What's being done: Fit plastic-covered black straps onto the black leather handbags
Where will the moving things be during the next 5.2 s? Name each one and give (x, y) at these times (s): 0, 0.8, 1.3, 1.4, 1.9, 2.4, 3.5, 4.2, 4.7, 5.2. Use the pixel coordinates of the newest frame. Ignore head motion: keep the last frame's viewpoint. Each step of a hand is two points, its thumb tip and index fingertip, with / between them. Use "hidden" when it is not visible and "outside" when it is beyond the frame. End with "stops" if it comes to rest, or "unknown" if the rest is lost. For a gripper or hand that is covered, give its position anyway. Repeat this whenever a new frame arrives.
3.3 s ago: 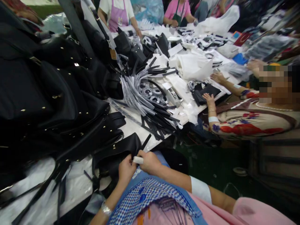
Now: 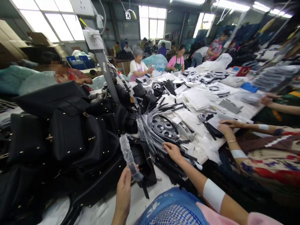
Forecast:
black leather handbag with plastic-covered handle: (141, 164) (143, 154) (143, 160) (144, 165) (143, 176) (147, 170) (133, 147) hidden hidden (137, 175)
coiled plastic-covered strap: hidden (163, 122) (151, 131) (144, 146) (132, 159) (135, 158) (128, 151) hidden hidden (130, 172)
flat metal tool: (158, 179) (158, 179) (158, 179) (158, 179) (158, 179) (158, 179) hidden hidden hidden (148, 150)
left hand: (130, 169)/(133, 164) (129, 167)/(129, 167) (125, 157)/(126, 153) (129, 155)/(127, 151) (130, 161)/(127, 155) (131, 163)/(130, 158) (120, 167)/(119, 164) unknown
right hand: (164, 146)/(161, 145) (162, 125)/(161, 127) (152, 130)/(154, 136) (145, 139)/(147, 148) (131, 155)/(134, 163) (131, 159)/(137, 166) unknown

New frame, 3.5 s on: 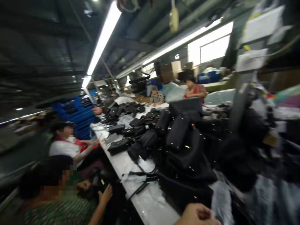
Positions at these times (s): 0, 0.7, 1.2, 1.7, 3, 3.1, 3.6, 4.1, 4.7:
black leather handbag with plastic-covered handle: (234, 209) hidden hidden outside outside outside outside outside outside
coiled plastic-covered strap: (221, 203) hidden hidden outside outside outside outside outside outside
flat metal tool: hidden hidden hidden outside (202, 214) (200, 213) outside hidden hidden

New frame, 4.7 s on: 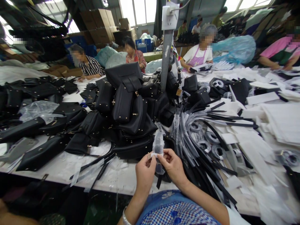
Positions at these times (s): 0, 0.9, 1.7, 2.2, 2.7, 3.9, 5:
black leather handbag with plastic-covered handle: (162, 162) (161, 158) (163, 156) (164, 155) (163, 156) (167, 163) (165, 162)
coiled plastic-covered strap: (159, 156) (160, 153) (159, 154) (160, 153) (161, 155) (165, 169) (169, 166)
left hand: (156, 155)/(156, 152) (159, 160)/(156, 150) (159, 155)/(154, 152) (160, 154)/(155, 153) (162, 155)/(157, 152) (166, 167)/(165, 160) (166, 168)/(163, 159)
right hand: (159, 155)/(160, 152) (163, 157)/(160, 154) (246, 159)/(244, 162) (267, 168)/(260, 170) (254, 175)/(255, 182) (167, 166)/(172, 171) (170, 160)/(172, 146)

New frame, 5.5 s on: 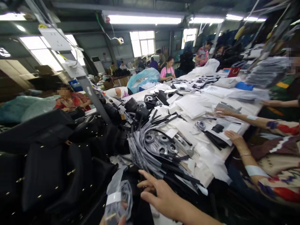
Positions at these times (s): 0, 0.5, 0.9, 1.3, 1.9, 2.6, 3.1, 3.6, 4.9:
black leather handbag with plastic-covered handle: (140, 150) (142, 116) (143, 96) stops
right hand: (143, 196)/(140, 171) (176, 174)/(172, 168) (171, 188)/(167, 184) (155, 210)/(152, 209) (155, 206)/(149, 208) (127, 212)/(124, 213) (128, 214)/(110, 217) (138, 220)/(142, 221) outside

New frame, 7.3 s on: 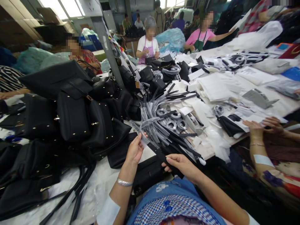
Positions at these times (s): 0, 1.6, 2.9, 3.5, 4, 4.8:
black leather handbag: (149, 173) (149, 173) (149, 173) (149, 173) (155, 167) (144, 168)
long plastic-covered black strap: (152, 147) (141, 161) (159, 157) (160, 159) (151, 163) (144, 159)
left hand: (141, 134)/(143, 133) (115, 180)/(113, 190) (133, 166)/(138, 156) (135, 172)/(138, 165) (156, 164)/(158, 163) (145, 159)/(147, 162)
right hand: (167, 158)/(164, 163) (178, 129)/(175, 127) (185, 151)/(183, 148) (186, 155)/(184, 153) (175, 161)/(170, 154) (154, 154)/(151, 145)

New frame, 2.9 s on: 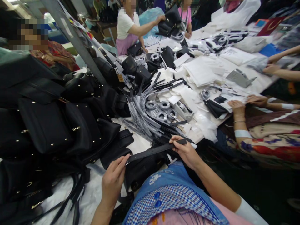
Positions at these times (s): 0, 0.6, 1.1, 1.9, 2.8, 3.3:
black leather handbag: (145, 167) (145, 167) (149, 161) (139, 163) (138, 159) (138, 163)
long plastic-covered black strap: (150, 152) (151, 154) (143, 159) (134, 156) (130, 157) (133, 157)
left hand: (125, 166)/(128, 155) (127, 171)/(131, 163) (147, 159)/(150, 157) (135, 157)/(139, 159) (136, 148)/(139, 153) (139, 148)/(141, 155)
right hand: (174, 141)/(173, 139) (175, 145)/(174, 143) (166, 153)/(161, 147) (146, 149)/(142, 141) (152, 143)/(145, 138) (147, 154)/(143, 147)

